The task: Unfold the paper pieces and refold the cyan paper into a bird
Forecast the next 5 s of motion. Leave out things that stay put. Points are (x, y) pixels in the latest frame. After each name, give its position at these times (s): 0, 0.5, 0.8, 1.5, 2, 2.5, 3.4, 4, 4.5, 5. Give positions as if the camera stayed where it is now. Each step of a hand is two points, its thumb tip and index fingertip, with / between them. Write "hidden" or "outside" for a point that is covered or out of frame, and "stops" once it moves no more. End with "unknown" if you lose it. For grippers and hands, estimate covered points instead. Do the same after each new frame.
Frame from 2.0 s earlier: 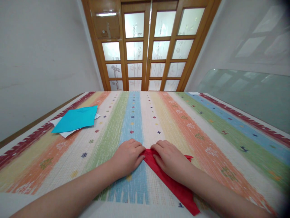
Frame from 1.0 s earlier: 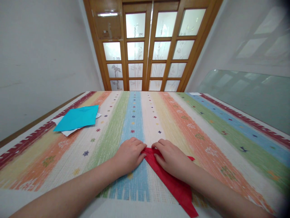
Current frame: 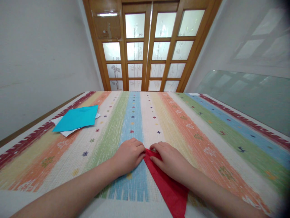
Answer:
red folded paper: (169, 185) (169, 187) (178, 151) (151, 157) (156, 157) (155, 159) (155, 158) (154, 158) (155, 158) (153, 157)
left hand: (145, 155)/(146, 154) (144, 154)/(146, 148) (143, 154)/(146, 154) (144, 155)/(143, 157) (143, 152)/(144, 152) (139, 157)/(138, 158) (150, 168)/(153, 159) (145, 163)/(145, 160) (141, 154)/(138, 157) (143, 155)/(142, 156)
right hand: (154, 156)/(151, 153) (154, 155)/(151, 157) (153, 154)/(151, 158) (157, 157)/(155, 162) (157, 151)/(154, 155) (155, 154)/(150, 157) (155, 153)/(148, 149) (154, 155)/(147, 144) (156, 155)/(153, 154) (156, 156)/(158, 159)

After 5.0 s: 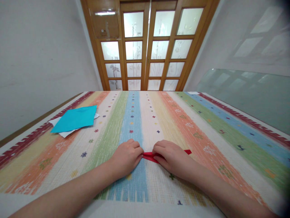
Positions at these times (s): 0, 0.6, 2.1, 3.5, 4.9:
red folded paper: (152, 157) (156, 150) (151, 153) (173, 155) (149, 154)
left hand: (142, 155)/(142, 156) (143, 152)/(145, 151) (141, 152)/(145, 153) stops
right hand: (156, 155)/(157, 159) (157, 151)/(153, 148) (153, 155)/(146, 150) (154, 163)/(142, 154) (151, 154)/(147, 154)

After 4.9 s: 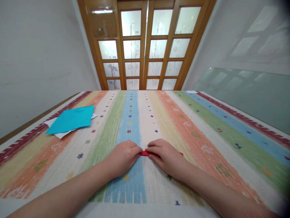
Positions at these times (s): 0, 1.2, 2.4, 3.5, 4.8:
red folded paper: (147, 154) (146, 158) (148, 130) (151, 144) (187, 130)
left hand: (140, 154)/(142, 154) (144, 160)/(139, 163) (137, 139)/(138, 148) (144, 150)/(145, 156) (133, 142)/(132, 145)
right hand: (148, 154)/(145, 154) (150, 160)/(150, 161) (163, 138)/(162, 142) (151, 149)/(150, 149) (192, 132)/(191, 127)

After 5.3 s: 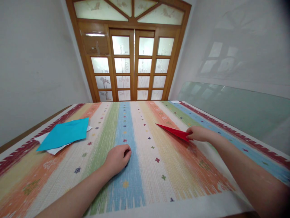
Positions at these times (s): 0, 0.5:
red folded paper: (175, 133) (173, 116)
right hand: (188, 138)/(189, 139) (180, 118)/(180, 118)

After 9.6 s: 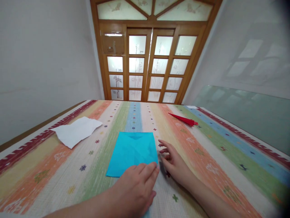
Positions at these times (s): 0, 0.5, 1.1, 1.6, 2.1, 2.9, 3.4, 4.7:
cyan paper sheet: (134, 154) (140, 160) (143, 154) (149, 148) (148, 145) (147, 142) (145, 152) (146, 156)
left hand: (156, 196)/(160, 171) (130, 154)/(136, 151) (123, 149)/(128, 146) (130, 140)/(132, 146) (130, 141)/(131, 145) (125, 139)/(124, 141) (126, 135)/(123, 139) (128, 139)/(124, 144)
right hand: (162, 156)/(159, 142) (161, 161)/(154, 158) (165, 150)/(163, 150) (171, 148)/(165, 140) (166, 151)/(173, 136) (165, 154)/(165, 142) (165, 154)/(164, 141) (168, 148)/(167, 151)

